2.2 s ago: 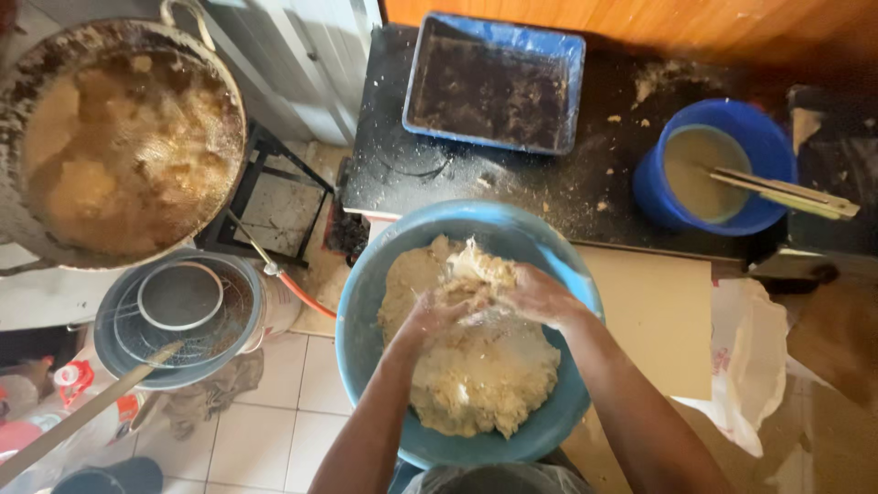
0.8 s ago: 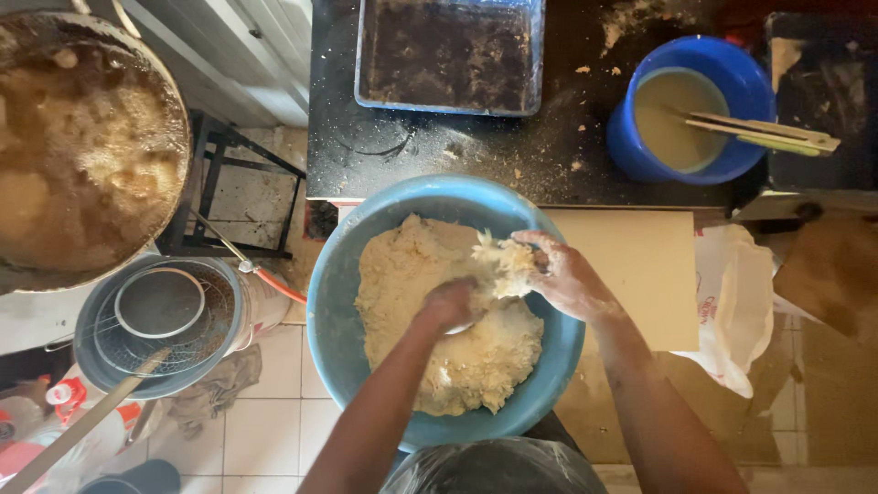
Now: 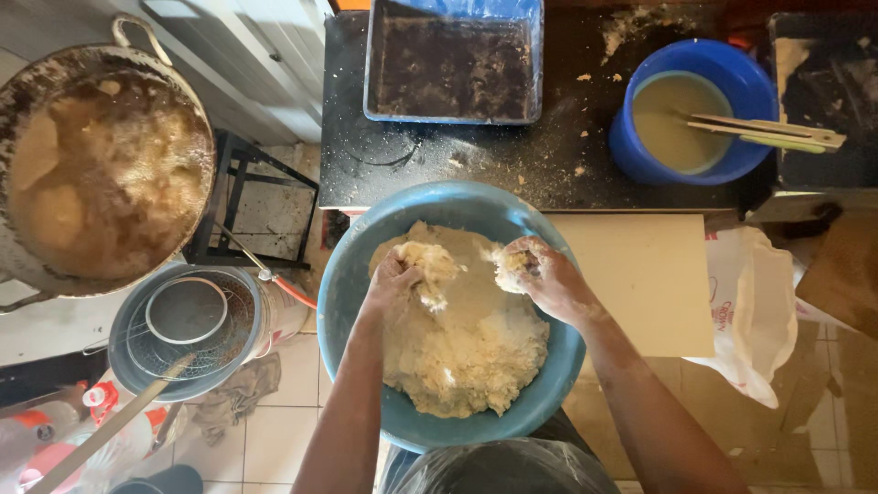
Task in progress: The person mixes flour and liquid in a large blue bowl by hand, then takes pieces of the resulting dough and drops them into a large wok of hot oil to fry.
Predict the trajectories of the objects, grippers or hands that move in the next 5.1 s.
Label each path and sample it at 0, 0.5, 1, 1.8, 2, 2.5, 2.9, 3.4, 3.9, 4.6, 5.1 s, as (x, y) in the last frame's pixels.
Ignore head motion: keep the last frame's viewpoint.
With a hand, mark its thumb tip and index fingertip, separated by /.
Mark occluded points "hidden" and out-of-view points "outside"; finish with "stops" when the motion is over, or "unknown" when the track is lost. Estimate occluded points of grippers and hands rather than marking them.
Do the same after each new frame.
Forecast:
large flour-coated dough piece: (428, 268) (420, 278) (412, 289) (444, 284) (438, 276) (383, 279) (406, 282) (395, 286) (379, 292) (389, 287) (422, 237)
small flour-coated dough piece: (513, 268) (517, 269) (508, 271) (459, 277) (462, 271) (472, 263) (480, 257) (475, 260) (430, 234) (457, 251) (444, 228)
left hand: (420, 269)/(422, 251) (424, 319)/(455, 297) (408, 291)/(404, 275) (456, 307)/(442, 267) (435, 284)/(423, 268) (391, 279)/(384, 278) (406, 285)/(399, 286) (395, 285)/(392, 284) (383, 292)/(378, 293) (382, 283)/(384, 276) (430, 242)/(411, 241)
right hand: (516, 271)/(512, 253) (517, 274)/(514, 255) (512, 273)/(509, 255) (449, 291)/(456, 271) (464, 273)/(463, 259) (466, 238)/(463, 230) (479, 242)/(475, 236) (478, 259)/(474, 234) (440, 234)/(433, 218) (462, 252)/(459, 230) (450, 239)/(457, 231)

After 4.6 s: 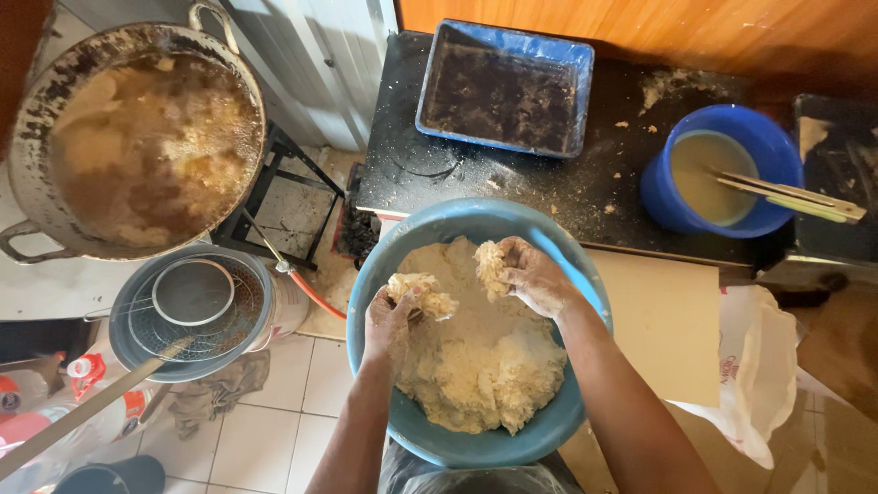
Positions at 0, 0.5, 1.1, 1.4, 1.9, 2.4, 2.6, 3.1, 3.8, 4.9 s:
large flour-coated dough piece: (421, 294) (454, 252) (450, 252) (453, 266) (443, 263) (454, 273) (440, 285) (406, 306) (409, 316) (425, 289)
small flour-coated dough piece: (491, 268) (478, 245) (499, 245) (494, 273) (492, 294) (480, 301) (497, 281) (473, 302) (476, 266) (485, 272)
left hand: (416, 289)/(417, 283) (462, 257)/(442, 254) (451, 261)/(449, 256) (449, 267)/(454, 252) (440, 274)/(440, 254) (432, 268)/(443, 253) (419, 269)/(432, 253) (412, 294)/(406, 290) (411, 300)/(397, 292) (405, 274)/(407, 267)
right hand: (496, 269)/(494, 249) (483, 257)/(490, 250) (505, 258)/(511, 255) (512, 275)/(500, 269) (497, 310)/(491, 297) (478, 314)/(478, 291) (498, 308)/(493, 296) (484, 307)/(483, 282) (488, 264)/(486, 257) (496, 279)/(496, 267)

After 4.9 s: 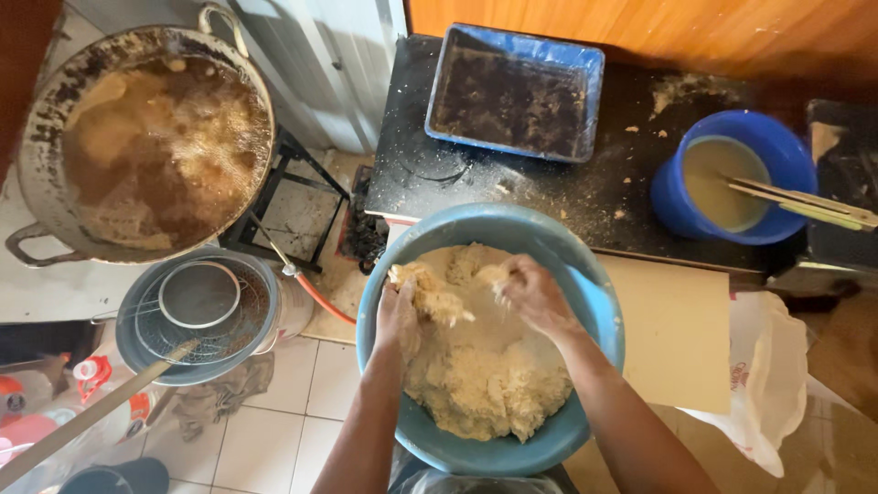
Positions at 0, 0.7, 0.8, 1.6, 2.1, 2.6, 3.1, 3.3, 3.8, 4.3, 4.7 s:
large flour-coated dough piece: (431, 294) (458, 270) (462, 273) (439, 274) (480, 283) (477, 300) (473, 320) (466, 323) (454, 302) (470, 295) (479, 305)
small flour-coated dough piece: (492, 277) (510, 254) (500, 252) (545, 260) (506, 244) (738, 180) (777, 173) (742, 171) (710, 166) (748, 166) (544, 290)
left hand: (411, 278)/(413, 271) (453, 280)/(442, 274) (455, 277)/(441, 272) (439, 274)/(436, 255) (470, 273)/(460, 251) (416, 313)/(413, 317) (471, 317)/(470, 303) (462, 308)/(462, 310) (445, 302)/(449, 298) (449, 282)/(451, 275) (458, 288)/(466, 278)
right hand: (503, 284)/(503, 272) (513, 271)/(520, 265) (506, 275)/(509, 267) (553, 267)/(559, 257) (517, 256)/(524, 250) (742, 185)/(749, 169) (802, 162)/(779, 159) (754, 162)/(742, 164) (713, 169)/(708, 165) (751, 171)/(749, 160) (556, 301)/(542, 274)

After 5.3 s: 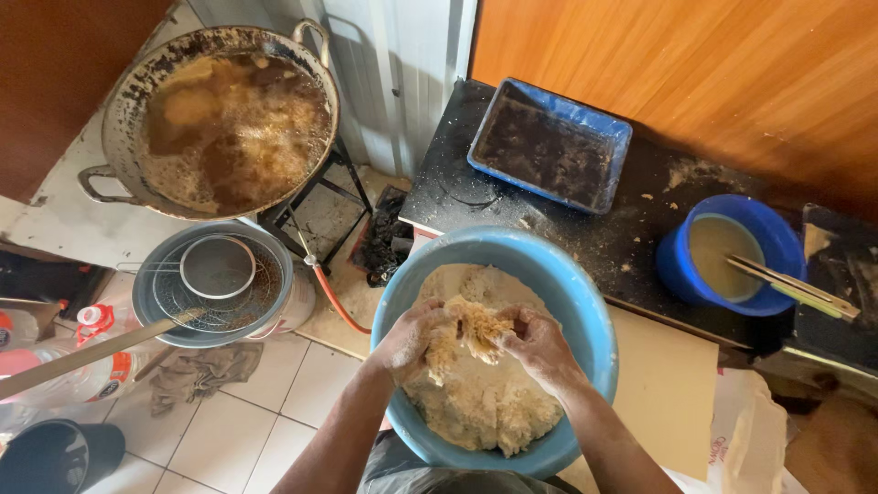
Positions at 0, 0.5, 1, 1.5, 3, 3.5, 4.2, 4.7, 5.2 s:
large flour-coated dough piece: (453, 329) (443, 336) (468, 323) (473, 331) (384, 327) (416, 343) (407, 303) (154, 174) (104, 154)
left hand: (452, 312)/(460, 307) (429, 334)/(436, 321) (453, 331)/(452, 320) (455, 342)/(460, 331) (416, 355)/(396, 302) (426, 363)/(422, 325) (422, 323)/(414, 298) (210, 210)/(196, 196) (149, 218)/(147, 209)
right hand: (500, 339)/(497, 323) (492, 349)/(496, 317) (473, 342)/(484, 320) (478, 361)/(487, 335) (444, 340)/(440, 326) (448, 352)/(448, 340) (440, 307)/(444, 293) (221, 195)/(227, 180) (185, 182)/(179, 175)

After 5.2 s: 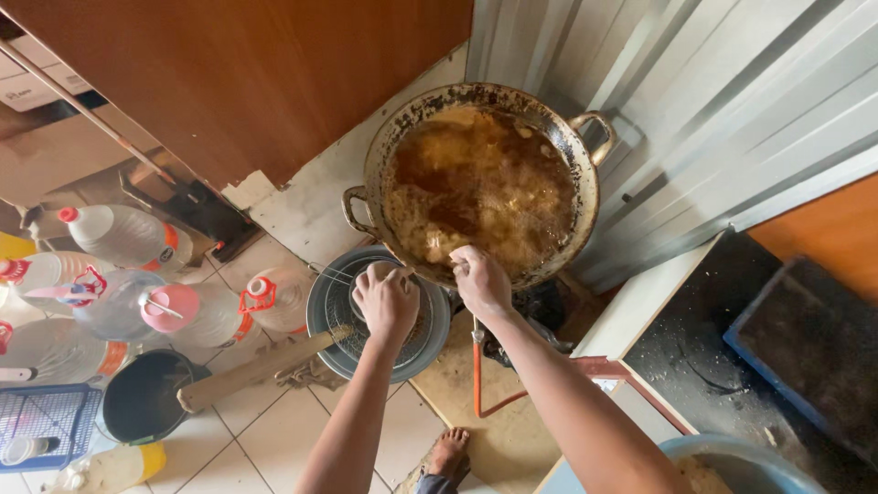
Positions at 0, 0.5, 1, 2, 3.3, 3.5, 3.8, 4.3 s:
large flour-coated dough piece: (440, 247) (470, 262) (503, 280) stops
left hand: (409, 287)/(408, 275) outside outside/(622, 486) outside outside/(665, 492) outside outside outside
right hand: (459, 269)/(455, 258) outside outside outside outside outside outside outside

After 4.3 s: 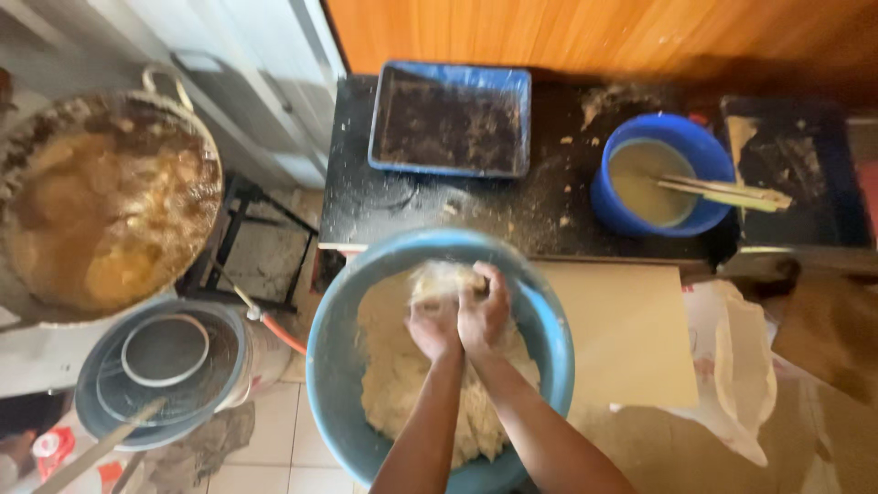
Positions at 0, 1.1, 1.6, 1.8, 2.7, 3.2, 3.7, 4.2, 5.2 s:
large flour-coated dough piece: (434, 285) (422, 322) (429, 316) (435, 307) (411, 341) (417, 335) (414, 325) (408, 329) (345, 343)
small flour-coated dough piece: (469, 280) (649, 182) (663, 178) (662, 176) (424, 327) hidden hidden hidden hidden
left hand: (443, 285)/(424, 288) (423, 337)/(415, 313) (418, 342)/(419, 319) (423, 344)/(424, 319) (406, 350)/(393, 303) (397, 340)/(401, 308) (406, 348)/(398, 316) (413, 354)/(406, 326) (348, 372)/(310, 313)
right hand: (465, 279)/(471, 271) (662, 168)/(661, 171) (676, 169)/(674, 170) (674, 175)/(680, 169) (426, 330)/(423, 318) (446, 345)/(447, 339) (444, 348)/(442, 337) (430, 352)/(418, 337) (365, 368)/(357, 344)

